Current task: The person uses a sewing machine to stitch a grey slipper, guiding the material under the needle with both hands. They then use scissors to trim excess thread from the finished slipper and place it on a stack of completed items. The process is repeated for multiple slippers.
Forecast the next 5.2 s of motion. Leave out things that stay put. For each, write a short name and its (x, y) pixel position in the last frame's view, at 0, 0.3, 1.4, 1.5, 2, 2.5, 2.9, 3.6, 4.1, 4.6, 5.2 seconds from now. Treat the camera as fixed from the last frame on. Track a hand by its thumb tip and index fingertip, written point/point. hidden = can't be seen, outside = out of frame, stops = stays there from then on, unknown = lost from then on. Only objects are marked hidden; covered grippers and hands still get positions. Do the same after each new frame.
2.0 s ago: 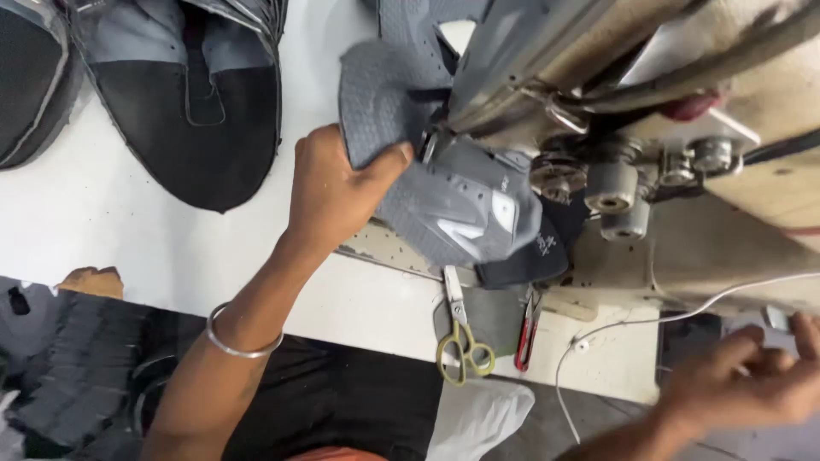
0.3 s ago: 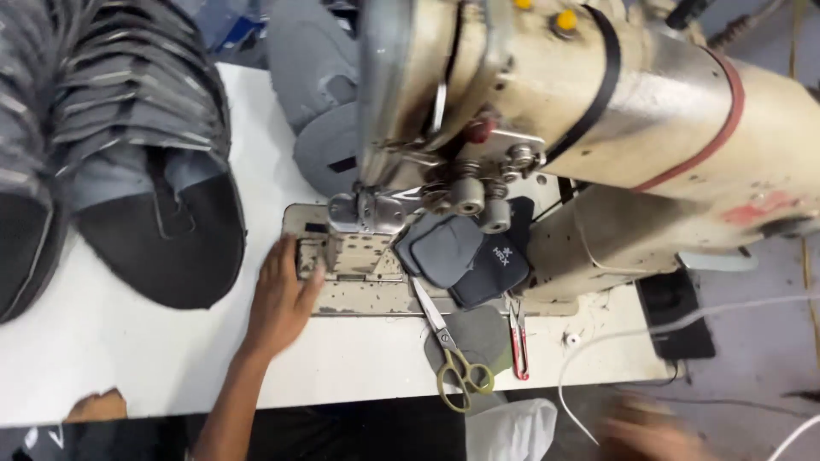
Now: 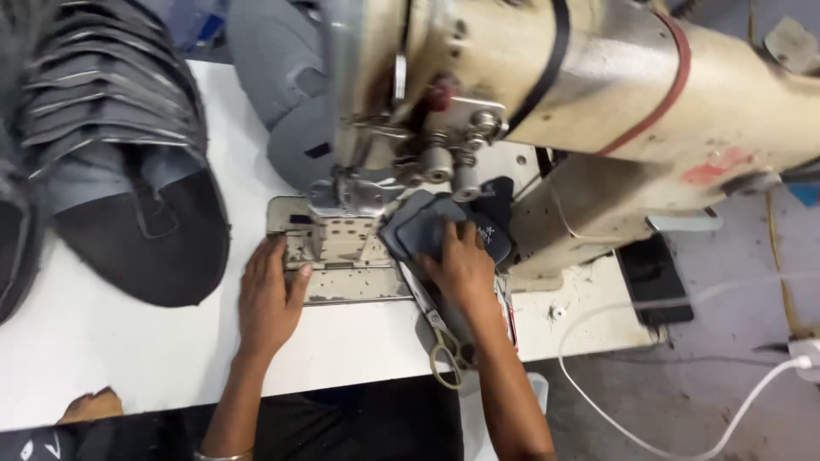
grey shoe upper with black lining: (141, 215) (141, 215) (233, 326) (231, 341) (252, 344) (265, 334) (274, 334) (266, 340) (298, 328) (296, 327) (287, 202)
grey HRX shoe tongue: (433, 228) (440, 217) (430, 323) (434, 330) (448, 300) (363, 318) (364, 325) (351, 328) (367, 329) (374, 342) (360, 196)
left hand: (307, 266)/(281, 238) (306, 263)/(288, 240) (258, 398)/(269, 350) (244, 409)/(262, 361) (200, 357)/(211, 321) (235, 344)/(251, 325) (247, 346)/(276, 319) (251, 367)/(266, 332) (261, 354)/(271, 324) (260, 346)/(279, 316) (275, 196)/(274, 218)
right hand: (423, 254)/(445, 226) (418, 257)/(439, 232) (446, 327)/(441, 306) (448, 333)/(445, 309) (463, 304)/(463, 281) (375, 307)/(368, 286) (372, 314)/(368, 278) (353, 310)/(357, 283) (399, 322)/(391, 278) (379, 364)/(413, 299) (362, 217)/(369, 178)

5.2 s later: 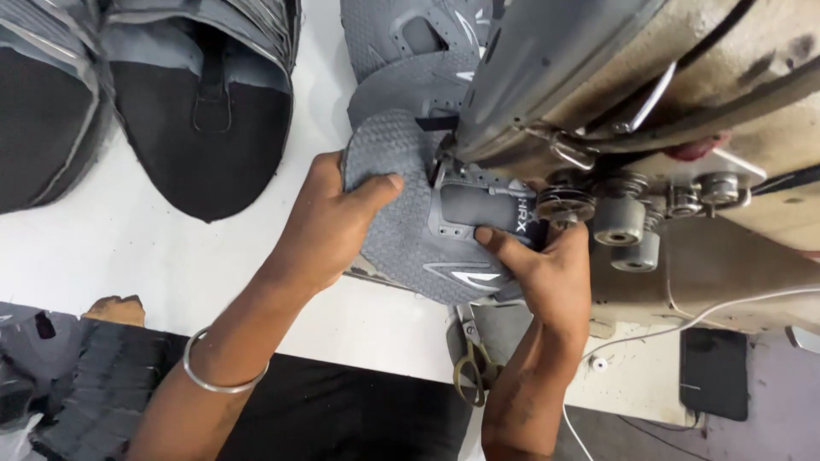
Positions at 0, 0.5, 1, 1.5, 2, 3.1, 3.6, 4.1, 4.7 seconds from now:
grey shoe upper with black lining: (429, 211) (435, 209) (433, 206) (426, 205) (427, 208) (438, 198) (436, 45) (361, 154) (361, 154)
grey shoe upper with black lining: (205, 118) (205, 118) (205, 118) (205, 118) (205, 118) (205, 118) (205, 118) (205, 118) (214, 161)
grey HRX shoe tongue: (484, 209) (492, 211) (488, 208) (480, 206) (484, 211) (485, 191) hidden hidden hidden
grey HRX shoe tongue: (485, 232) (485, 232) (485, 232) (485, 232) (485, 232) (485, 232) (485, 232) (485, 232) (489, 261)
left hand: (398, 184)/(387, 209) (397, 193)/(390, 201) (427, 225)/(418, 200) (423, 212)/(389, 180) (412, 200)/(381, 159) (407, 174)/(424, 165) (418, 70)/(399, 65) (369, 200)/(318, 139) (288, 253)/(244, 190)
right hand: (482, 238)/(505, 194) (656, 380)/(737, 308) (795, 397)/(819, 384) (756, 363)/(806, 346) (765, 361)/(817, 349) unknown

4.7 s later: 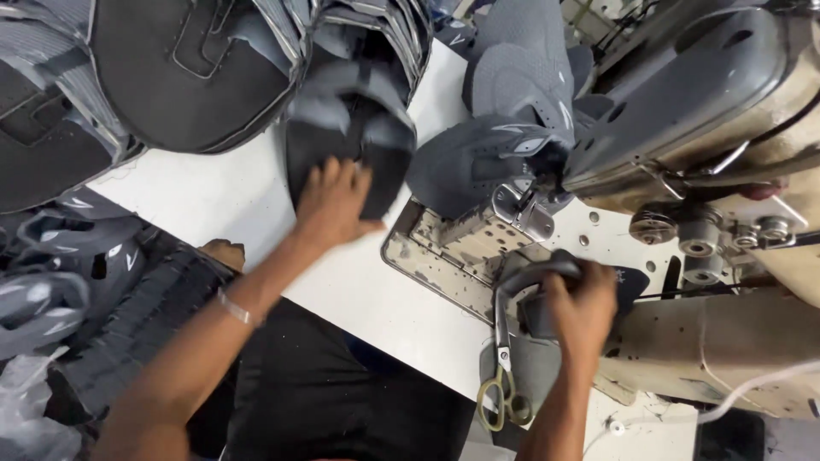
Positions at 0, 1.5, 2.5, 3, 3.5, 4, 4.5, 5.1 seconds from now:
grey shoe upper with black lining: (350, 141) (413, 311) (429, 310) (434, 316) (489, 289) (516, 220) (511, 213) (521, 216)
grey HRX shoe tongue: (545, 284) (484, 344) (465, 333) (459, 341) (521, 331) (555, 232) (549, 228) (556, 231)
left hand: (379, 231)/(365, 169) (366, 291)/(376, 269) (388, 305)/(413, 303) (378, 311)/(386, 299) (421, 279)/(437, 267) (485, 177)/(484, 173) (474, 174)/(450, 193) (506, 223)/(502, 212)
right hand: (555, 276)/(574, 268) (502, 345)/(505, 331) (488, 332)/(491, 306) (491, 341)/(494, 314) (504, 352)/(564, 311) (555, 248)/(587, 216) (606, 394)/(629, 342) (759, 441)/(782, 444)

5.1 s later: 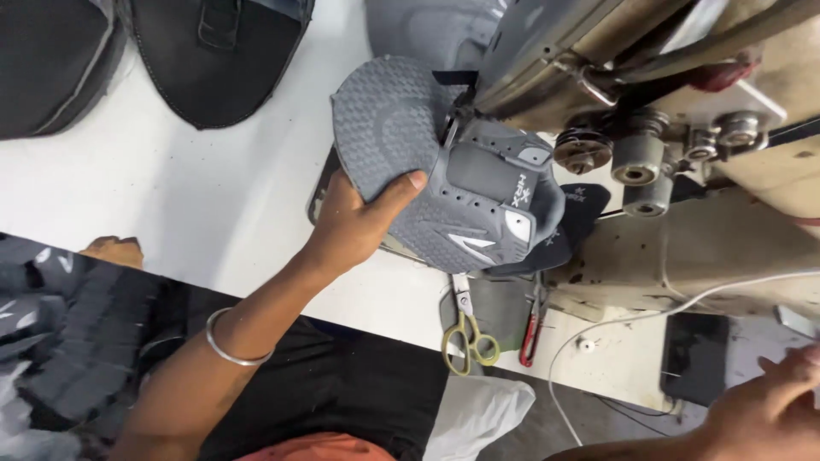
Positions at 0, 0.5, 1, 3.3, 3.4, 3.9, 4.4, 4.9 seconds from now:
grey shoe upper with black lining: (433, 169) (427, 166) (423, 162) (402, 74) stops
grey shoe upper with black lining: (218, 41) (218, 41) (218, 41) (218, 41) (218, 41) (218, 41) (232, 237) (252, 317)
grey HRX shoe tongue: (487, 174) (478, 165) (476, 156) hidden hidden hidden hidden hidden
dark grey HRX shoe tongue: (543, 252) (543, 252) (543, 252) (543, 252) (543, 252) (523, 258) (464, 325) (454, 379)
left hand: (419, 181)/(416, 165) (419, 170)/(388, 141) (404, 150)/(390, 171) (369, 160)/(332, 113) (346, 199)/(316, 145) (309, 178)/(286, 134) (305, 332)/(272, 254) (233, 401)/(264, 349)
right hand: (747, 348)/(773, 346) (762, 314)/(779, 312) (744, 311)/(798, 314) unknown

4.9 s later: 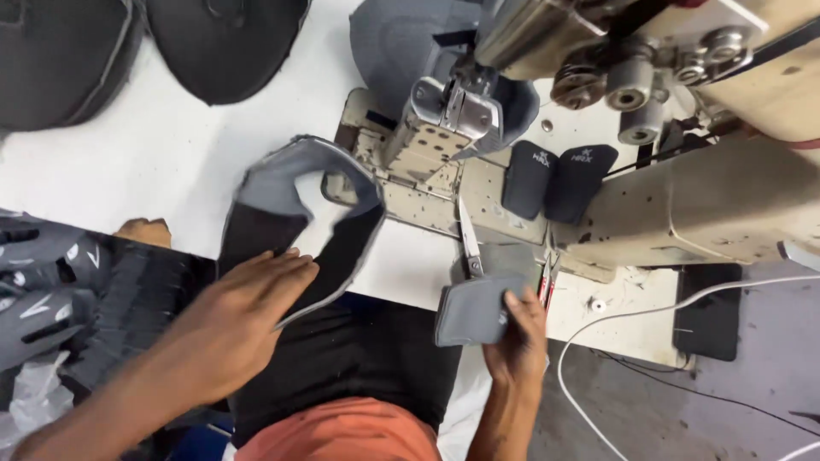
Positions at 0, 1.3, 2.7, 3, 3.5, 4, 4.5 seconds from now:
grey shoe upper with black lining: (301, 224) (370, 240) (464, 79) (468, 73) (470, 61) (458, 90) (461, 84)
dark grey HRX shoe tongue: (480, 311) (419, 255) (518, 90) (518, 81) (524, 79) (511, 96) (510, 83)
left hand: (279, 311)/(307, 264) (333, 236)/(355, 232) (436, 40)/(423, 65) (439, 24)/(418, 52) (438, 83)/(428, 92) (449, 112)/(431, 110) (450, 88)/(427, 85)
right hand: (513, 295)/(508, 276) (449, 241)/(445, 217) (506, 130)/(542, 81) (506, 117)/(548, 67) (673, 218)/(710, 188) (794, 287)/(795, 281) (751, 246)/(787, 230)

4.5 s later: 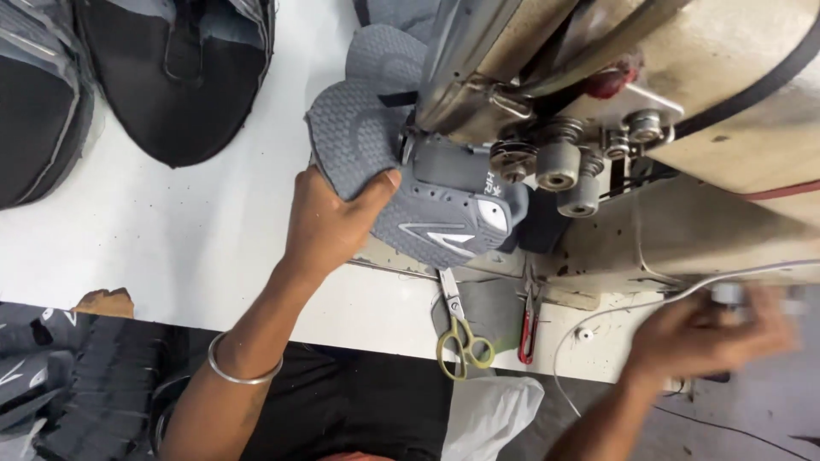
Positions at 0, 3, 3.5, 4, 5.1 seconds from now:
grey shoe upper with black lining: (404, 177) (368, 114) stops
dark grey HRX shoe tongue: (512, 212) (512, 212) (512, 212) (512, 212) (519, 242)
left hand: (395, 180)/(376, 174) (325, 196)/(308, 162) (324, 193)/(304, 164) (317, 193)/(305, 170) (298, 199)/(293, 188)

